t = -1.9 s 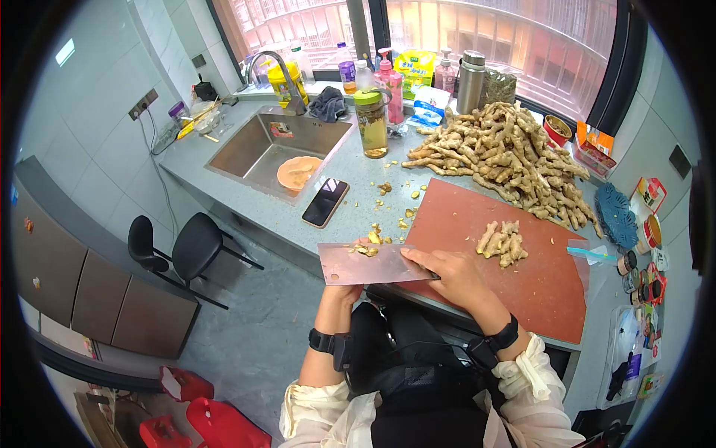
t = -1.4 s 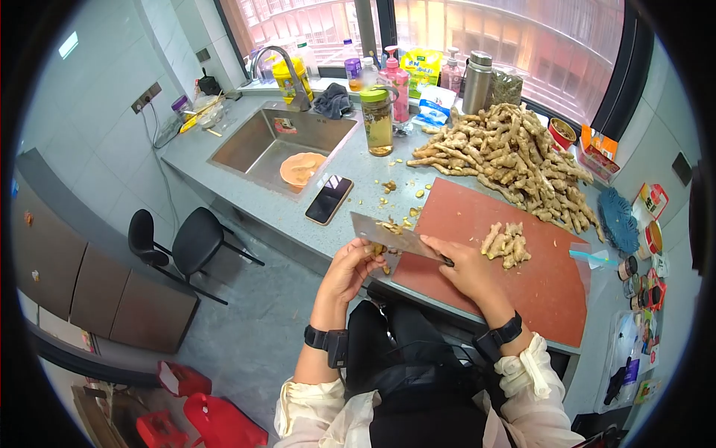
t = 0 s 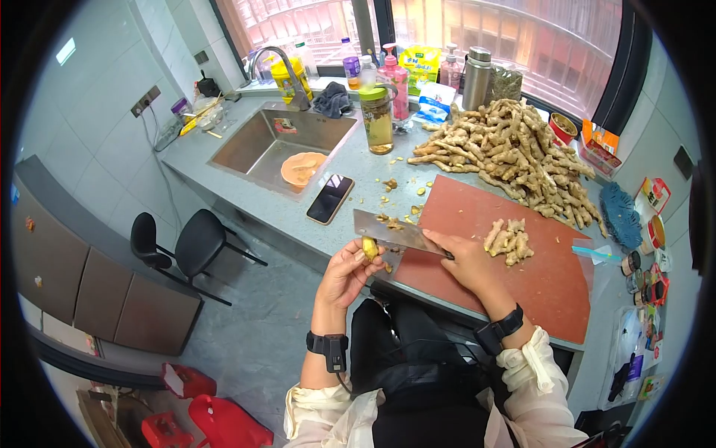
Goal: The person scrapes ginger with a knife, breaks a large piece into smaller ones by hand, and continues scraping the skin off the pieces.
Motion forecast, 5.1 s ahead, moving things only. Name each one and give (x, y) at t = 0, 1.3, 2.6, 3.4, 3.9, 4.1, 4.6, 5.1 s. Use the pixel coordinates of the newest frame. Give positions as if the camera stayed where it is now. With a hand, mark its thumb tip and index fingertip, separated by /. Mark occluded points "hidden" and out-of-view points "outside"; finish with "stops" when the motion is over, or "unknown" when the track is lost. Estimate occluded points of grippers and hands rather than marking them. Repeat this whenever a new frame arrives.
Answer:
steel cleaver with black handle: (399, 234) (385, 254) (383, 260) (383, 263) (398, 230) (387, 252) (386, 256) (381, 258)
small ginger knob: (370, 248) hidden (379, 231) (377, 234) (368, 240) hidden hidden hidden
right hand: (444, 258)/(429, 231) (430, 267)/(416, 245) (431, 275)/(417, 253) (429, 268)/(415, 251) (442, 259)/(430, 230) (437, 272)/(420, 246) stops

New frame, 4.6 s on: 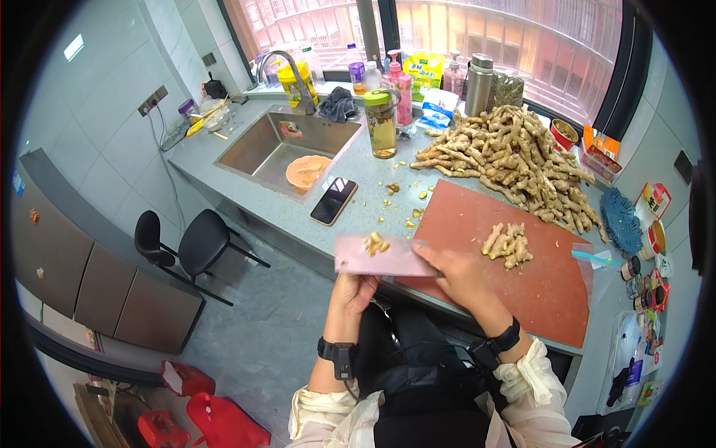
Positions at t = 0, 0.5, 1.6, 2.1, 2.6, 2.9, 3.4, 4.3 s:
steel cleaver with black handle: (387, 256) (382, 257) (383, 267) (384, 266) (386, 256) (384, 256) (384, 256) (408, 236)
small ginger knob: hidden hidden (377, 241) (386, 240) (385, 233) (380, 236) (384, 234) (359, 239)
left hand: (363, 253)/(371, 243) (357, 246)/(370, 240) (360, 247)/(376, 237) (361, 257)/(367, 242) (370, 250)/(362, 238) (365, 252)/(361, 241) (364, 247)/(369, 237) (353, 248)/(355, 247)
right hand: (435, 273)/(420, 249) (432, 271)/(417, 249) (427, 284)/(417, 258) (434, 282)/(422, 257) (434, 273)/(420, 249) (431, 274)/(418, 251) (435, 281)/(419, 251) (450, 265)/(439, 238)

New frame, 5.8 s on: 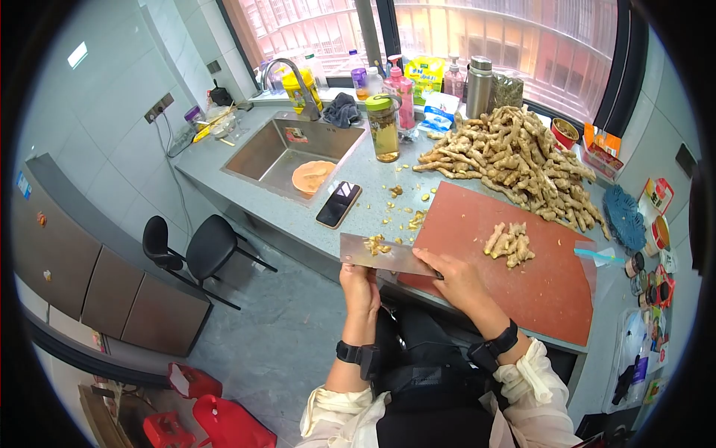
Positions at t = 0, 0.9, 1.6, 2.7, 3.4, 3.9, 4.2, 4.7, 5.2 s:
steel cleaver with black handle: (388, 256) (403, 236) (416, 238) (567, 260) (563, 264) (561, 265) (560, 266) (562, 265) (556, 266)
small ginger knob: hidden (359, 237) (353, 234) (480, 252) (505, 262) stops
long knobby ginger piece: hidden hidden hidden hidden hidden hidden hidden (528, 125) (513, 115)
left hand: (362, 253)/(361, 246) (354, 249)/(354, 246) (352, 243)/(346, 240) (475, 248)/(472, 240) (508, 232)/(506, 215) (519, 165)/(524, 145) (525, 142)/(531, 124) (531, 134)/(536, 126) (504, 114)/(505, 114)
right hand: (435, 277)/(420, 253) (446, 272)/(434, 241) (457, 264)/(447, 238) (570, 299)/(580, 275) (572, 300)/(584, 279) (574, 298)/(583, 278) (574, 297)/(583, 277) (575, 296)/(584, 276) (569, 300)/(580, 281)

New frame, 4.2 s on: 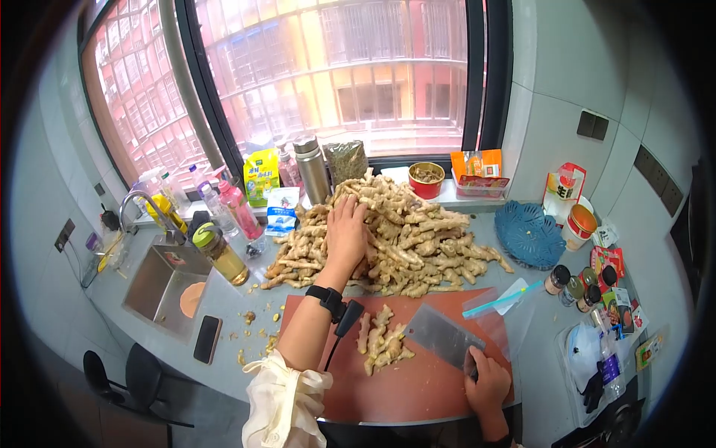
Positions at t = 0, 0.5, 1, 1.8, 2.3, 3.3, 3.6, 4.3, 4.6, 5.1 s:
steel cleaver with black handle: (447, 339) (448, 340) (439, 344) (431, 368) (431, 368) (430, 350) (432, 349) (259, 354) (244, 361) (238, 421)
long knobby ginger piece: hidden (363, 202) (317, 217) (287, 389) (252, 389) (242, 379) (242, 380) (264, 403) (270, 411) (241, 379)
branched ginger piece: hidden hidden (332, 215) (281, 419) (312, 378) (296, 382) stops
left hand: (360, 226)/(362, 202) (369, 210)/(374, 197) (301, 225)/(310, 219) (288, 394)/(296, 389) (246, 384)/(266, 386) (238, 384)/(240, 373) (224, 386)/(233, 378) (260, 416)/(255, 401) (277, 427)/(276, 410) (251, 408)/(253, 400)
right hand: (472, 370)/(475, 349) (472, 370)/(475, 349) (465, 377)/(470, 358) (295, 376)/(292, 351) (318, 348)/(326, 324) (460, 388)/(458, 364) (464, 377)/(465, 358) (280, 381)/(280, 380) (260, 397)/(263, 388) (282, 421)/(254, 411)

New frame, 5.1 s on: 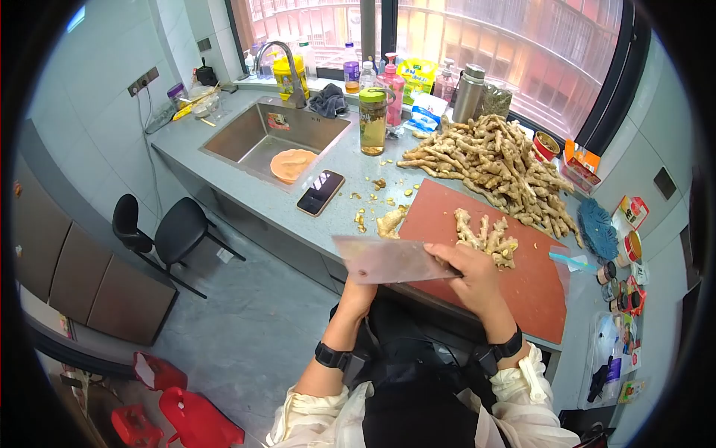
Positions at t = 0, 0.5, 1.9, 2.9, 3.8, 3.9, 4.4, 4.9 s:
steel cleaver with black handle: (393, 261) (388, 263) (376, 240) (385, 216) (396, 210) (395, 214) (388, 244) (398, 222)
long knobby ginger piece: (390, 225) (394, 228) (380, 230) (371, 237) (370, 244) (372, 246) (374, 271) (361, 247)
left hand: (385, 259)/(388, 252) (382, 260)/(384, 258) (373, 254)/(376, 255) (369, 234)/(374, 241) (360, 242)/(374, 244) (361, 243)/(375, 245) (373, 254)/(377, 256) (353, 250)/(365, 249)
right hand: (443, 268)/(432, 246) (444, 271)/(427, 249) (419, 264)/(408, 244) (415, 246)/(410, 232) (428, 246)/(422, 227) (431, 250)/(424, 230) (435, 260)/(424, 237) (436, 253)/(428, 232)

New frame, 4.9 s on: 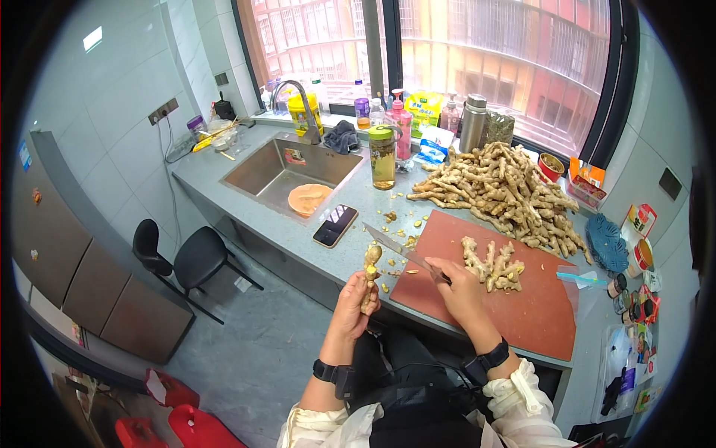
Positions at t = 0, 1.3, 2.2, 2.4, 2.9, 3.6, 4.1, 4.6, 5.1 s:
steel cleaver with black handle: (404, 251) (412, 252) (413, 236) (412, 229) (379, 281) (374, 301) (368, 293) (397, 246) (432, 235)
long knobby ginger piece: (370, 274) (379, 260) (387, 257) (381, 260) (369, 246) (377, 253) (372, 255) (368, 260) (394, 259)
left hand: (362, 277)/(374, 277) (381, 274)/(380, 260) (404, 279)/(390, 259) (382, 270)/(383, 259) (369, 266)/(378, 251) (371, 270)/(383, 254) (359, 271)/(373, 260) (361, 269)/(375, 254) (392, 281)/(384, 271)
right hand: (440, 279)/(431, 259) (439, 284)/(433, 268) (407, 274)/(409, 254) (411, 268)/(412, 254) (418, 292)/(413, 271) (414, 300)/(407, 284) (412, 296)/(403, 278) (423, 286)/(419, 267) (440, 271)/(439, 259)

